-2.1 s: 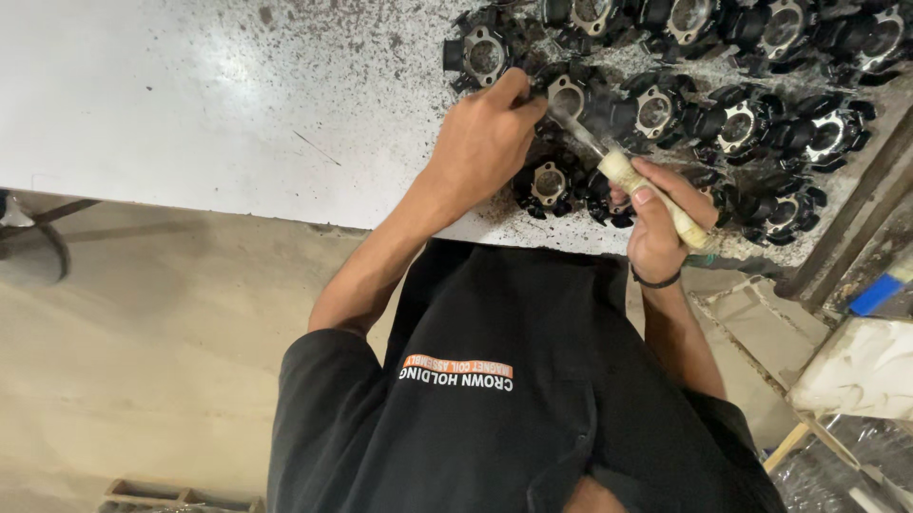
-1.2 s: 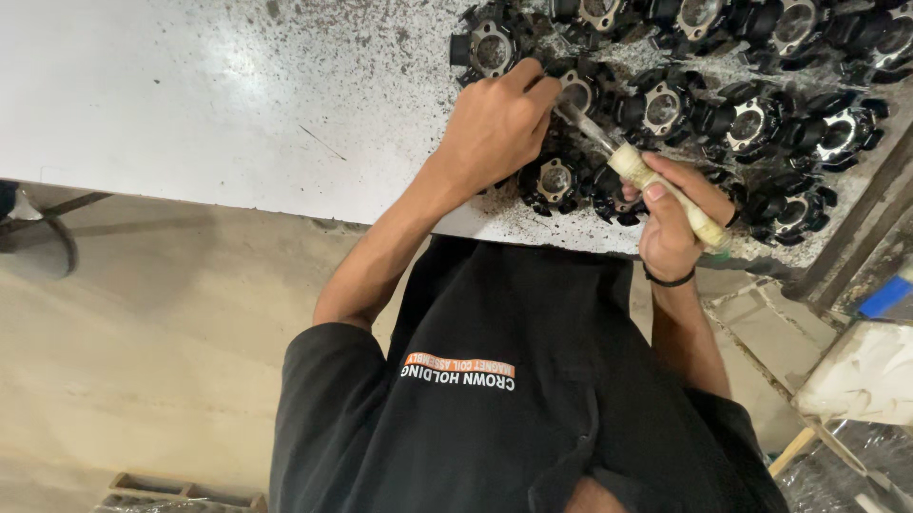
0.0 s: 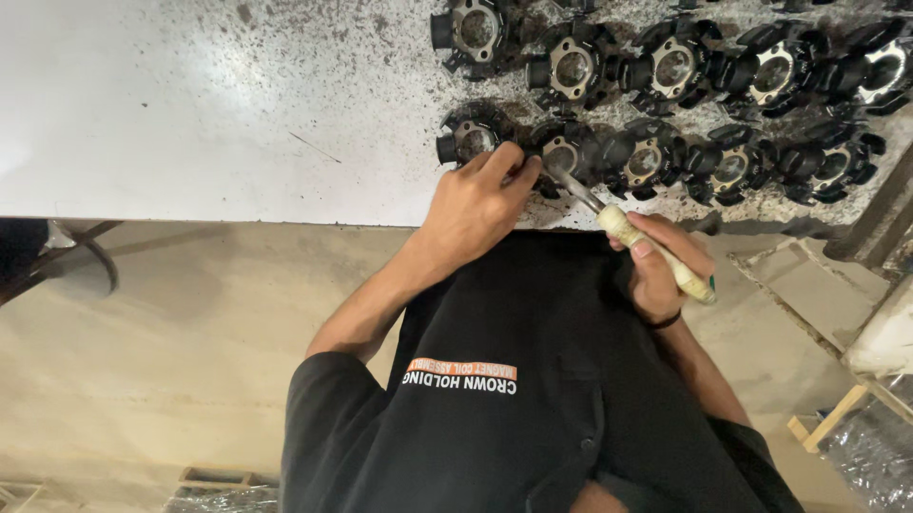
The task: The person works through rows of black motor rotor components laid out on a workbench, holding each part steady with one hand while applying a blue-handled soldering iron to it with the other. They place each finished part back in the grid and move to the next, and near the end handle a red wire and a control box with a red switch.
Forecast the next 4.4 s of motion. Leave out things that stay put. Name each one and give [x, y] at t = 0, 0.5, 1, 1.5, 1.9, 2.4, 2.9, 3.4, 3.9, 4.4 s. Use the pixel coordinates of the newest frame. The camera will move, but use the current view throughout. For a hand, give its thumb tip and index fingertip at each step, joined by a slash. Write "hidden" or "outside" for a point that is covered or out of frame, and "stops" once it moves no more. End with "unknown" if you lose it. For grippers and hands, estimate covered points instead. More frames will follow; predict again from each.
soldering iron with cream taped handle: [631, 235] [635, 238] [642, 234] [698, 244] [692, 248] [695, 249] [692, 251] [795, 231] [736, 163] [749, 147]
thin silver solder wire: [535, 158] [539, 157] [540, 158] [629, 153] [621, 160] [622, 159] [622, 158] [640, 165] [639, 81] [640, 75]
left hand: [521, 191]/[537, 161] [519, 189]/[536, 162] [525, 185]/[540, 156] [592, 174]/[638, 141] [591, 181]/[617, 158] [595, 181]/[616, 160] [590, 183]/[615, 160] [608, 183]/[638, 155] [608, 99]/[637, 73] [622, 105]/[643, 79]
right hand: [641, 244]/[633, 216] [652, 246]/[642, 214] [672, 242]/[658, 213] [720, 263]/[713, 235] [713, 265]/[703, 236] [714, 267]/[710, 240] [717, 267]/[711, 239] [803, 248]/[812, 218] [756, 181]/[747, 147] [776, 158]/[757, 136]

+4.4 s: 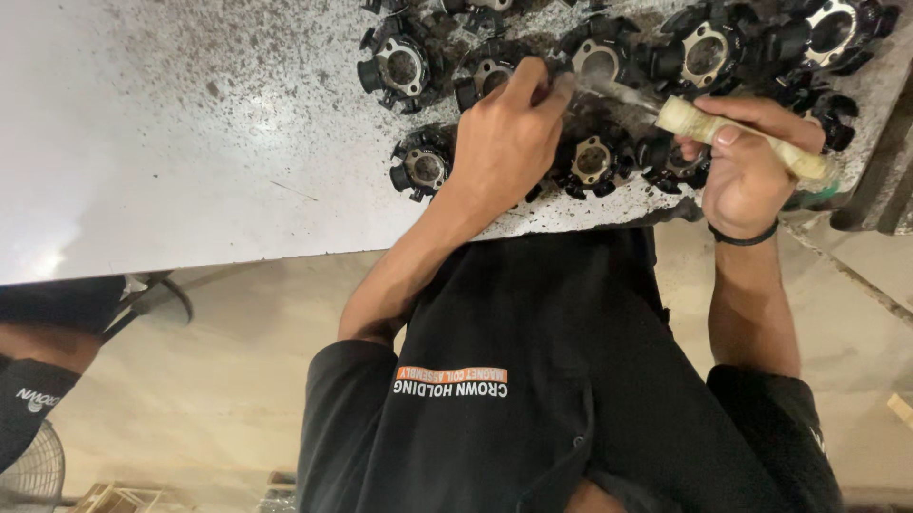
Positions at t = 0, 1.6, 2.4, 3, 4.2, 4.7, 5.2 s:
soldering iron with cream taped handle: [702, 127] [707, 33] [710, 18] [707, 25] [690, 151] [734, 126] outside
thin silver solder wire: [568, 77] outside [482, 134] [433, 229] [571, 80] [563, 78] [437, 209]
left hand: [557, 109]/[570, 80] outside unknown
right hand: [730, 135]/[710, 115] [734, 38]/[719, 8] [745, 28]/outside [743, 31]/outside [709, 163]/[694, 127] [733, 130]/[733, 96] outside

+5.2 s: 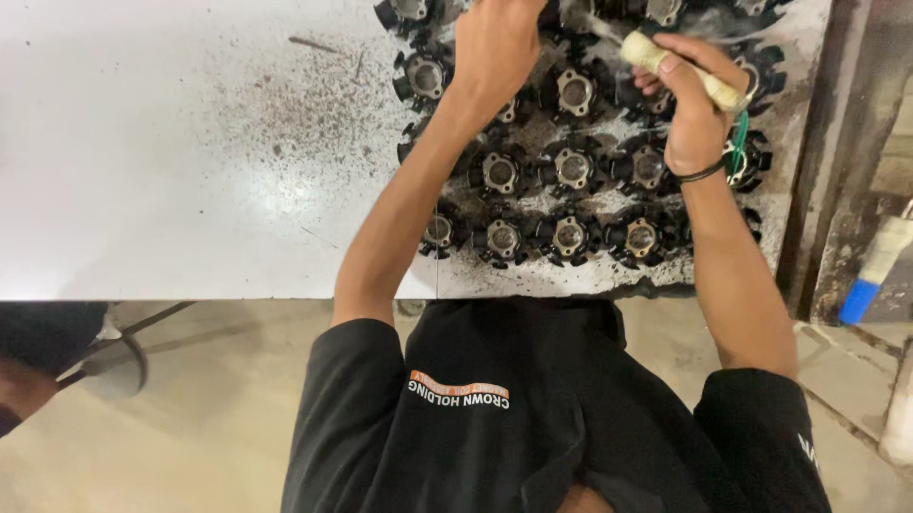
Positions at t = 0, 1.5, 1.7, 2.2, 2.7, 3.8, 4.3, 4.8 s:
soldering iron with cream taped handle: [659, 61] [657, 44] [651, 49] [655, 44] outside outside outside outside
thin silver solder wire: [438, 264] [446, 224] [444, 226] [444, 230] hidden [442, 178] [452, 181] hidden
right hand: [670, 63]/[660, 42] [675, 46]/[661, 24] [665, 50]/[653, 29] [676, 39]/[661, 18] outside outside outside outside

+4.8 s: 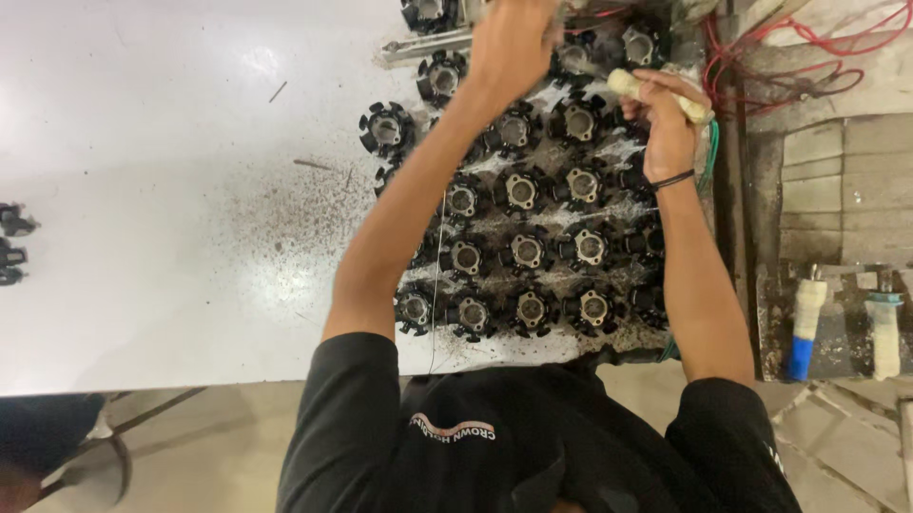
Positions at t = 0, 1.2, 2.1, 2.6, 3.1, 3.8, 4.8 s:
soldering iron with cream taped handle: [638, 88] [634, 90] [661, 139] [639, 164] [646, 161] [680, 164] [647, 236]
thin silver solder wire: hidden [439, 279] [434, 298] [447, 296] [448, 296] [443, 321] [567, 191]
right hand: [651, 88]/[643, 80] [644, 88]/[634, 77] [676, 132]/[666, 118] [650, 162]/[640, 149] [655, 162]/[644, 150] [686, 172]/[676, 155] [658, 237]/[648, 221]

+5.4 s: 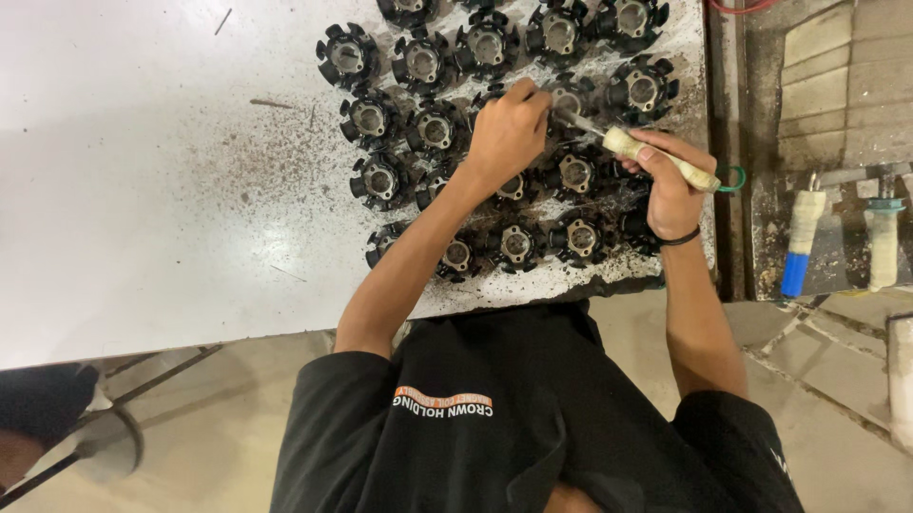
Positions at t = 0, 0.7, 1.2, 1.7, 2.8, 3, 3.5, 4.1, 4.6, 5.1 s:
soldering iron with cream taped handle: [635, 148] [650, 222] [652, 215] [655, 216] [645, 292] [643, 298] [652, 298] [735, 297] [705, 301] [711, 298]
thin silver solder wire: [548, 94] [557, 172] [559, 173] [558, 170] [565, 242] [566, 241] [565, 238] [581, 218] [637, 233] [638, 228]
left hand: [540, 113]/[546, 106] [545, 187]/[554, 177] [548, 189]/[560, 180] [547, 186]/[555, 179] [553, 258]/[561, 246] [551, 261]/[562, 246] [554, 255]/[562, 245] [562, 248]/[576, 225] [615, 244]/[632, 233] [620, 243]/[634, 233]
right hand: [647, 151]/[636, 134] [661, 226]/[650, 207] [666, 215]/[652, 200] [668, 220]/[654, 204] [664, 301]/[650, 282] [662, 304]/[650, 284] [668, 309]/[656, 288] [745, 312]/[738, 288] [726, 317]/[720, 293] [730, 311]/[720, 288]

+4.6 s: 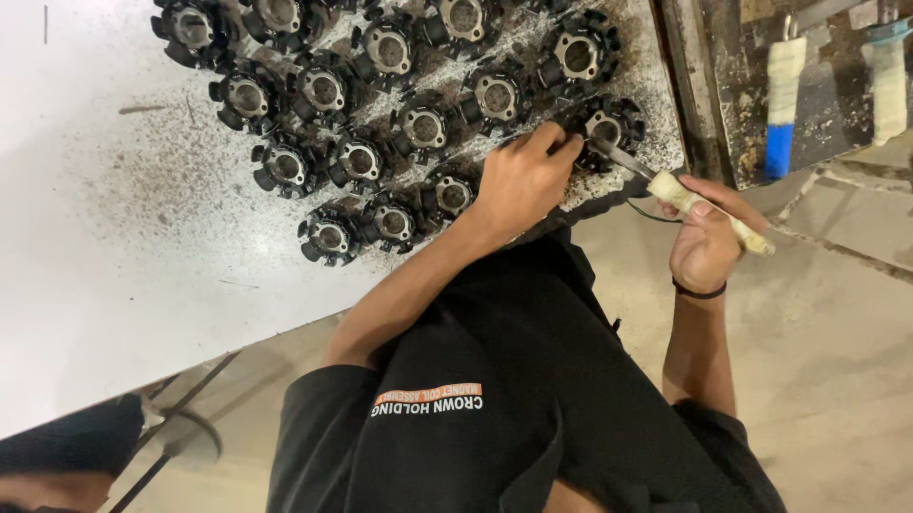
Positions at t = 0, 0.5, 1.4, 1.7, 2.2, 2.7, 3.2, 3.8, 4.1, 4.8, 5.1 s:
soldering iron with cream taped handle: [680, 197] [685, 193] [723, 187] [688, 122] [662, 117] [660, 118] [667, 113] [658, 22] [647, 18] [642, 17] [641, 13]
thin silver solder wire: [585, 140] [586, 134] [586, 129] [592, 31] [556, 67] [557, 58] [557, 54] [431, 235] outside [434, 177] [432, 190]
left hand: [564, 159]/[579, 141] [570, 156]/[582, 141] [575, 147]/[586, 133] [568, 49]/[571, 24] [534, 81]/[547, 69] [540, 79]/[557, 66] [541, 79]/[552, 63] outside outside outside outside
right hand: [706, 209]/[696, 183] [708, 203]/[695, 179] [746, 197]/[735, 168] [712, 132]/[703, 108] [682, 124]/[669, 100] [685, 123]/[670, 103] [691, 122]/[683, 101] [681, 26]/[666, 4] [666, 19]/outside [661, 13]/outside [662, 12]/outside

